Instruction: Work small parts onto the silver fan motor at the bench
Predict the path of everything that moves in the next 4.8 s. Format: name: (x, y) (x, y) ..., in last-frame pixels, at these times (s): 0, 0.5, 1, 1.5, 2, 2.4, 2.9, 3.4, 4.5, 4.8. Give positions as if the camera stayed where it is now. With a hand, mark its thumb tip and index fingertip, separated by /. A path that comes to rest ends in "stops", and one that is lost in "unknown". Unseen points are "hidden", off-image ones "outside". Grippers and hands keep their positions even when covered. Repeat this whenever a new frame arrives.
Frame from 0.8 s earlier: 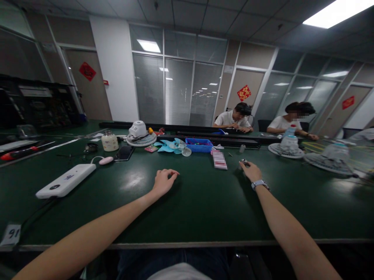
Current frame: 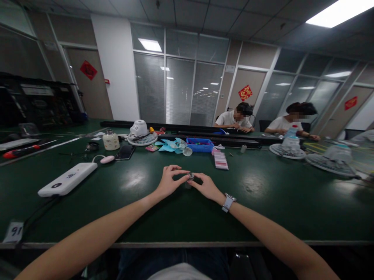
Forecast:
small silver cylindrical motor: (189, 180) (189, 181) (190, 181) (210, 162) (243, 162) (242, 162) (242, 162) (242, 162) (243, 162) (239, 160)
left hand: (188, 176)/(188, 172) (191, 175)/(192, 173) (181, 179)/(181, 177) (182, 183)/(183, 180) (183, 183)/(183, 180) (183, 181)/(183, 179) (179, 174)/(181, 175) stops
right hand: (189, 182)/(187, 176) (188, 184)/(187, 178) (189, 185)/(187, 176) (210, 163)/(210, 161) (240, 161)/(243, 160) (234, 160)/(242, 154) (181, 186)/(180, 180) (218, 160)/(217, 159) (238, 160)/(243, 157) (234, 159)/(241, 153)

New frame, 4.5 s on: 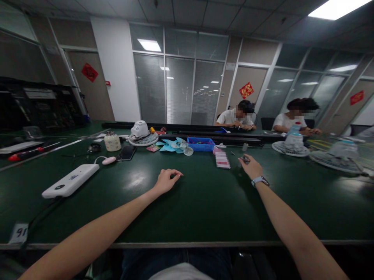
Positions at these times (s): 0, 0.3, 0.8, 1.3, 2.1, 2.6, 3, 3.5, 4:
small silver cylindrical motor: (245, 161) (241, 158) (191, 177) (190, 180) (238, 157) (240, 159) stops
left hand: (180, 175)/(182, 176) (180, 175)/(182, 175) (189, 175)/(190, 169) (187, 168)/(188, 168) (184, 181)/(184, 178) (175, 169)/(178, 170) stops
right hand: (240, 159)/(245, 156) (236, 157)/(242, 151) (192, 179)/(192, 163) (189, 185)/(188, 166) (236, 156)/(241, 148) (230, 157)/(234, 148) (183, 192)/(177, 183) (222, 159)/(221, 152) (239, 159)/(240, 155)

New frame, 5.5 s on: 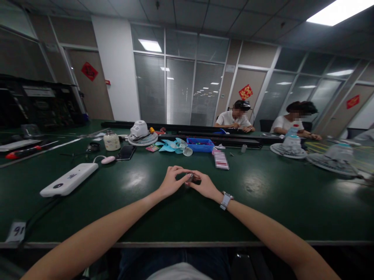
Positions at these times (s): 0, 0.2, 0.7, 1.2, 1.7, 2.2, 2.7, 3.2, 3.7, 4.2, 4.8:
small silver cylindrical motor: (189, 180) (189, 179) (189, 180) (238, 155) (244, 162) (244, 163) (244, 163) (244, 163) (244, 163) (230, 159) (190, 179)
left hand: (189, 175)/(191, 172) (191, 172)/(191, 170) (181, 178)/(182, 177) (179, 173)/(180, 172) (175, 170)/(178, 172) (173, 169)/(176, 171) (174, 169)/(177, 171) (175, 170)/(178, 172) (175, 170)/(178, 173) (176, 171)/(179, 173) (189, 173)/(190, 170)
right hand: (187, 185)/(186, 173) (187, 185)/(186, 173) (187, 185)/(186, 173) (234, 156)/(237, 152) (239, 161)/(248, 155) (183, 190)/(177, 181) (214, 161)/(211, 159) (246, 158)/(246, 156) (243, 159)/(245, 157) (227, 161)/(230, 156) (188, 183)/(187, 171)

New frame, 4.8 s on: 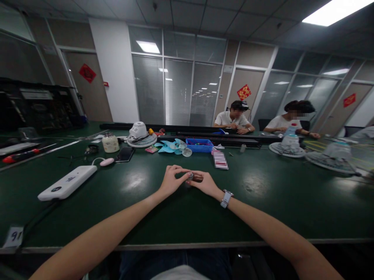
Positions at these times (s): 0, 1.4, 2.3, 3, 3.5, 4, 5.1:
small silver cylindrical motor: (189, 180) (243, 161) (242, 162) (242, 162) (242, 162) (242, 162) (189, 179)
left hand: (189, 174)/(189, 171) (175, 171)/(178, 172) (173, 172)/(176, 175) (174, 172)/(177, 175) (174, 172)/(177, 175) (173, 172)/(177, 175) (186, 177)/(188, 171)
right hand: (188, 184)/(187, 172) (241, 161)/(244, 158) (183, 188)/(176, 183) (235, 155)/(235, 153) (243, 156)/(243, 155) (244, 156)/(243, 155) (189, 182)/(189, 165)

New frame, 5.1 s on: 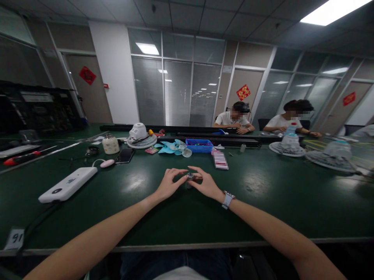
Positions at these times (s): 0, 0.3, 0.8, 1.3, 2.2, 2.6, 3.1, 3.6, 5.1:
small silver cylindrical motor: (189, 180) (190, 180) (192, 178) (241, 159) (242, 161) (242, 161) (242, 161) (242, 161) (233, 158)
left hand: (186, 177)/(188, 171) (190, 175)/(192, 173) (182, 180)/(183, 179) (180, 176)/(181, 175) (172, 170)/(177, 173) (173, 171)/(178, 174) stops
right hand: (189, 182)/(189, 166) (188, 184)/(187, 167) (193, 179)/(193, 164) (239, 158)/(242, 152) (183, 192)/(176, 184) (204, 169)/(201, 165) (244, 156)/(244, 154) (244, 156)/(243, 154) (228, 157)/(232, 152)

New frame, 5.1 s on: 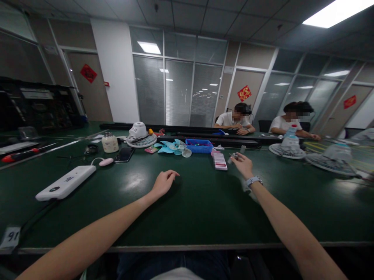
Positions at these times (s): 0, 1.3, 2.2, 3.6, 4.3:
small silver cylindrical motor: (233, 159) (187, 181) (240, 160) stops
left hand: (174, 172)/(179, 176) (180, 178)/(181, 177) (173, 170)/(176, 172) stops
right hand: (227, 158)/(232, 153) (187, 184)/(187, 169) (237, 160)/(241, 154) (241, 154)/(239, 151) (241, 156)/(240, 155)

